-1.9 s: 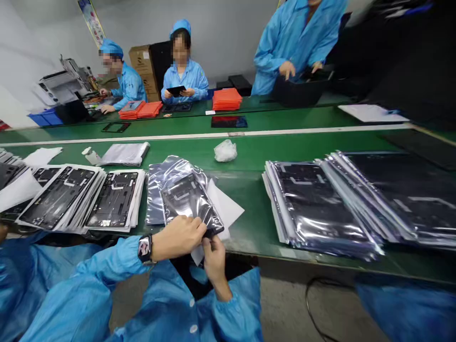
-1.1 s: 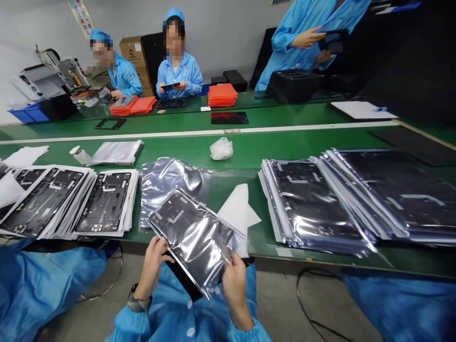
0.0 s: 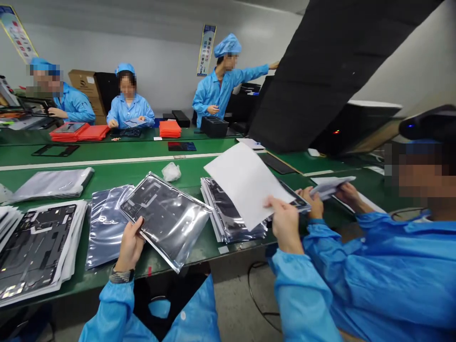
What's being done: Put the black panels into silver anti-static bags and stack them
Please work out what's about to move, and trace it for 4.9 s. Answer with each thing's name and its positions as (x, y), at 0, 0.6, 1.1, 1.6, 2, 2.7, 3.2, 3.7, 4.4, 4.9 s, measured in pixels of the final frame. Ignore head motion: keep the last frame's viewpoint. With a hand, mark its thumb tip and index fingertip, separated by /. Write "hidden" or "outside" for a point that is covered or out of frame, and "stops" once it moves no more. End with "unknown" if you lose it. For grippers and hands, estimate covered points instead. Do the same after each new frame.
black panel in silver anti-static bag: (165, 219) (195, 185) (241, 199) (244, 209) (177, 197) (177, 197) (177, 197) (177, 197) hidden hidden
white separator sheet: (246, 182) (238, 208) (231, 222) hidden hidden hidden hidden hidden hidden hidden
silver anti-static bag: (120, 209) (120, 209) (120, 209) (120, 209) (130, 211) (121, 222) stops
left hand: (142, 217)/(141, 214) (171, 177)/(169, 177) (222, 188)/(220, 189) (224, 192)/(218, 195) (167, 220)/(168, 214) (102, 259)/(110, 247) (24, 297)/(35, 293) (37, 274)/(46, 282) (44, 280)/(47, 285) (45, 279)/(46, 287)
right hand: (271, 198)/(268, 206) (248, 211)/(248, 219) (251, 220)/(250, 221) (256, 232)/(257, 232) (209, 263)/(209, 262) (53, 288)/(62, 300) (49, 266)/(58, 269) (49, 260)/(59, 269) stops

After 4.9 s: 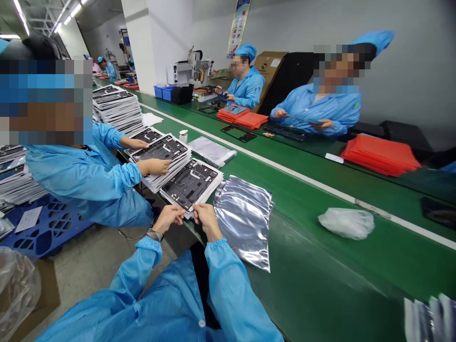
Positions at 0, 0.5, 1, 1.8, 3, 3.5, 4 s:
left hand: (188, 211)/(183, 214) (189, 211)/(184, 213) (189, 210)/(183, 213) (188, 210)/(182, 214) (166, 182)/(163, 187) (167, 178)/(167, 184) (164, 170)/(162, 177)
right hand: (191, 201)/(191, 209) (191, 200)/(191, 209) (189, 200)/(193, 211) (189, 200)/(191, 209) (189, 202)/(189, 209) (186, 210)/(189, 209) unknown

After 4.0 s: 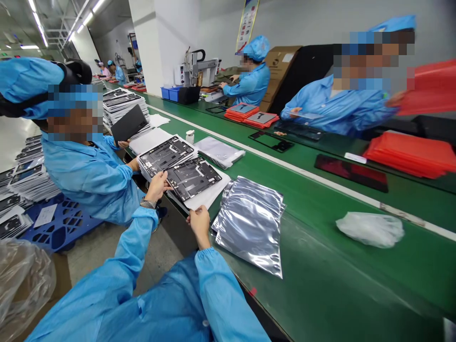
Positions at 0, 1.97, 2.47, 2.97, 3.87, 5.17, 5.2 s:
black panel: (192, 179) (365, 341) outside outside outside outside outside
white separator sheet: (208, 194) (316, 340) outside outside outside outside outside
silver anti-static bag: (251, 223) (251, 223) (258, 220) (279, 229) (331, 263) (326, 260) (327, 261)
left hand: (171, 170)/(169, 177) outside/(293, 329) (257, 255)/(253, 256) (323, 290)/(298, 275) (339, 306)/(329, 303) (327, 303)/(317, 301) (327, 302)/(320, 301)

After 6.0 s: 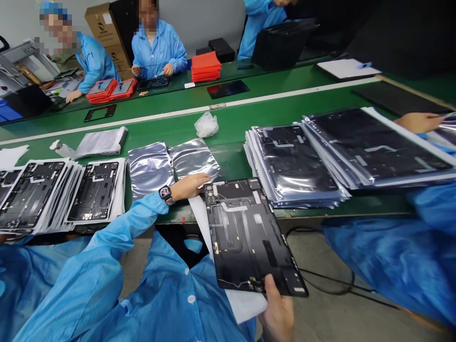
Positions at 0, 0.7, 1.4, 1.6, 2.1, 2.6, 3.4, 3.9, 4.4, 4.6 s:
black panel: (251, 237) (237, 226) (256, 226) (235, 220) (221, 227) (226, 225) (209, 190) (216, 194) (198, 155) (225, 180)
white separator sheet: (239, 296) (215, 270) (238, 274) (216, 262) (213, 275) (227, 281) (213, 231) (218, 220) (224, 208) (224, 210)
silver anti-static bag: (196, 162) (202, 157) (218, 155) (212, 157) (200, 162) (197, 165) (204, 180) (208, 185) (196, 157) (209, 173)
left hand: (202, 188)/(213, 183) (206, 185)/(225, 172) (217, 180)/(236, 169) (216, 182)/(234, 171) (216, 193)/(220, 186) (215, 203)/(219, 189) (216, 221)/(227, 202) (227, 227)/(234, 207) (199, 147)/(208, 147) (226, 190)/(234, 178)
right hand: (265, 271)/(258, 259) (228, 258)/(229, 246) (262, 257)/(252, 258) (238, 249)/(232, 242) (228, 251)/(220, 243) (238, 252)/(228, 246) (222, 219)/(216, 228) (230, 221)/(225, 232) (241, 221)/(238, 218) (239, 206)/(221, 204)

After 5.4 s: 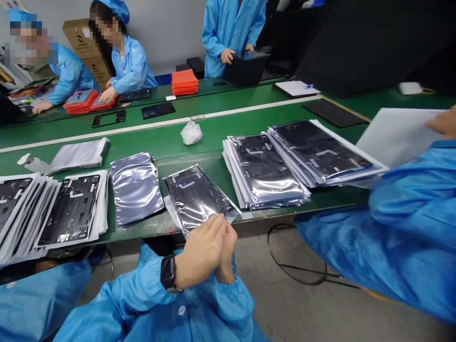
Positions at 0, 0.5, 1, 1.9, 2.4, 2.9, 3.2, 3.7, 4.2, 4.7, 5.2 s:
black panel: (199, 201) (198, 202) (186, 154) (228, 141) (275, 160) (219, 159) stops
white separator sheet: (206, 235) (206, 245) (242, 183) (280, 169) (261, 193) hidden hidden hidden hidden hidden hidden
silver anti-static bag: (199, 201) (199, 204) (188, 155) (228, 142) (275, 160) (219, 159) stops
left hand: (222, 241)/(231, 222) (175, 208)/(178, 210) (171, 170)/(171, 168) (211, 155)/(209, 150) (259, 167)/(255, 166) (236, 178)/(228, 180) (154, 209)/(155, 211) (74, 240)/(85, 242) (83, 236)/(88, 243) (85, 236)/(87, 244) (81, 236)/(84, 241)

